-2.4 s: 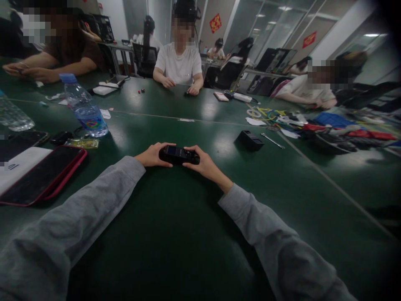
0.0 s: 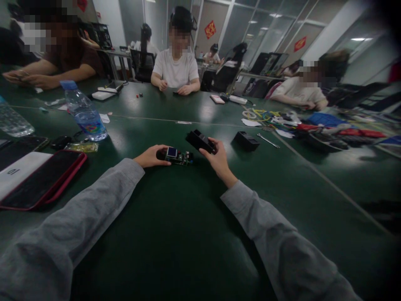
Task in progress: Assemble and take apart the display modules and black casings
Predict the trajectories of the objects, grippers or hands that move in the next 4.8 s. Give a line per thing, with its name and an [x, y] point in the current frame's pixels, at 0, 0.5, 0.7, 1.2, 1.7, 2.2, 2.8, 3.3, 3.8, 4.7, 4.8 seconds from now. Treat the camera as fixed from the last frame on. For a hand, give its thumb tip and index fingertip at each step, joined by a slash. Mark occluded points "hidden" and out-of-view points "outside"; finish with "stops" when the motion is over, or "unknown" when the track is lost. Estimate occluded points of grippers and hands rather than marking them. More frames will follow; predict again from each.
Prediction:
black casing: [201, 141] [184, 150] [185, 150] [184, 152] [177, 153] [171, 156] [167, 148] [166, 149] [171, 150] stops
black casing: [246, 141] [246, 141] [246, 141] [246, 141] [246, 141] [238, 142] [223, 144] [202, 157] [193, 148] [210, 149] [209, 148]
left hand: [168, 164]/[172, 149] [169, 164]/[171, 148] [169, 164]/[170, 148] [169, 164]/[171, 149] [167, 157]/[169, 141] [177, 157]/[178, 146] [175, 156]/[177, 149] [174, 154]/[170, 138] [176, 165]/[171, 137] stops
right hand: [200, 150]/[207, 139] [188, 159]/[193, 144] [189, 159]/[193, 144] [187, 162]/[191, 147] [184, 166]/[186, 149] [230, 141]/[236, 130] [228, 152]/[229, 139] [208, 146]/[206, 141] [191, 154]/[195, 138] [208, 152]/[214, 139] [208, 152]/[214, 139]

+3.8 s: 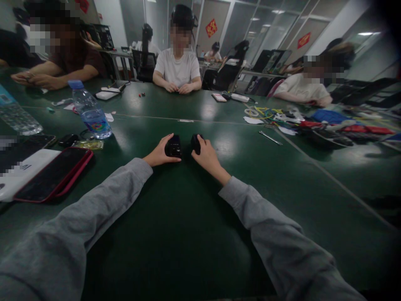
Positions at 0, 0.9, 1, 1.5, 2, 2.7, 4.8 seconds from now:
black casing: [174, 147] [173, 147] [173, 146] [161, 128] [155, 145] stops
black casing: [196, 145] [212, 145] [212, 145] [213, 144] [214, 145] [214, 145] hidden
left hand: [179, 161]/[174, 134] [179, 161]/[175, 136] [179, 161]/[175, 136] [169, 144]/[162, 117] [157, 145]/[154, 131] [152, 137]/[154, 135] [152, 136]/[154, 135]
right hand: [194, 151]/[197, 135] [211, 149]/[217, 136] [210, 149]/[216, 137] [211, 149]/[215, 137] [212, 145]/[218, 136] [214, 146]/[217, 140] unknown

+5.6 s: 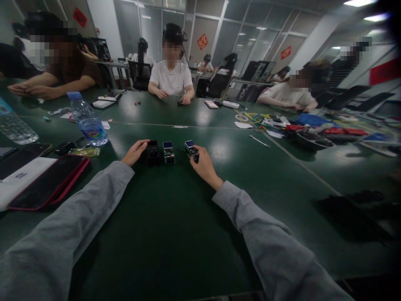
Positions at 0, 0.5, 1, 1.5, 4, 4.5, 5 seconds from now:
black casing: [343, 211] [343, 211] [343, 211] [343, 211] [343, 211] [333, 203] [329, 199]
display module with green circuit board: [192, 150] [192, 150] [197, 151] [194, 152] hidden hidden [334, 194]
right hand: [193, 157]/[193, 146] [192, 156]/[194, 148] [196, 151]/[199, 147] [201, 149]/[198, 151] unknown

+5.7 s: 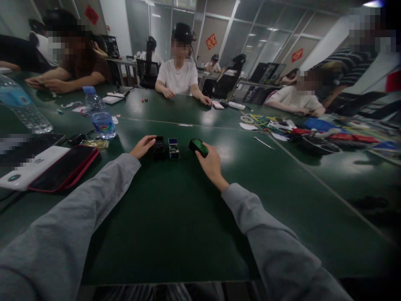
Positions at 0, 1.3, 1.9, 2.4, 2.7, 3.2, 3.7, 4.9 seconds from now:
black casing: [197, 149] [191, 149] [195, 149] [223, 151] [223, 152] [221, 151] stops
display module with green circuit board: [199, 146] [192, 146] [196, 146] [225, 148] [225, 149] [223, 148] [220, 148] hidden
right hand: [199, 152]/[204, 143] [188, 156]/[195, 144] [192, 155]/[199, 144] [221, 156]/[228, 147] [222, 156]/[228, 148] [220, 155]/[228, 146] [220, 156]/[226, 147] [210, 153]/[213, 142]

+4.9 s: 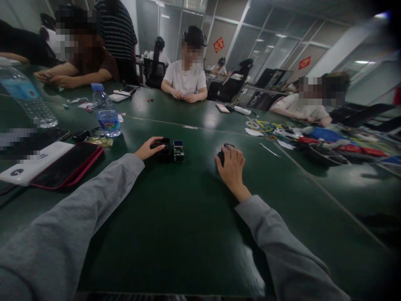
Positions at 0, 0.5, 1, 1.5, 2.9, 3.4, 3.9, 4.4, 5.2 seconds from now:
black casing: [164, 150] [164, 150] [165, 151] [166, 153] [196, 147] [192, 153] [179, 151] [159, 140] [155, 135]
display module with green circuit board: [179, 150] [185, 151] [195, 152] [158, 139] stops
left hand: [164, 146]/[164, 138] [164, 146]/[164, 139] [165, 147]/[164, 138] [165, 148]/[164, 139] [163, 141]/[165, 141] [164, 143]/[166, 143] [183, 161]/[182, 144] [167, 150]/[164, 136] [160, 145]/[158, 131]
right hand: [216, 157]/[219, 147] [186, 162]/[185, 154] [193, 163]/[197, 156] [179, 165]/[182, 153] [195, 155]/[198, 141] [189, 162]/[195, 146] [190, 159]/[189, 149] [199, 156]/[198, 151] [202, 160]/[201, 154]

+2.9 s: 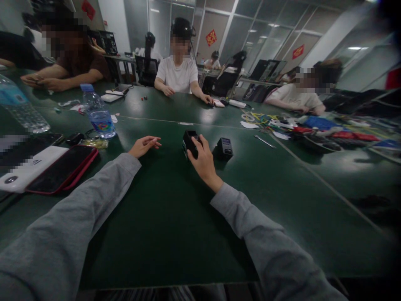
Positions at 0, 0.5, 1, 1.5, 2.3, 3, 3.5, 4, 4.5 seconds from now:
black casing: [191, 143] [188, 149] [174, 148] [154, 139] [149, 134] [137, 137] [142, 139] [135, 137] [134, 138]
left hand: [157, 140]/[160, 140] [159, 142]/[161, 141] [179, 158]/[177, 141] [163, 148]/[159, 134] [156, 143]/[152, 130] [140, 141]/[138, 131] [153, 146]/[153, 141] [137, 136]/[130, 130] [138, 139]/[133, 132]
right hand: [190, 151]/[193, 137] [185, 158]/[190, 143] [186, 156]/[184, 146] [195, 152]/[194, 147] [198, 156]/[196, 150] stops

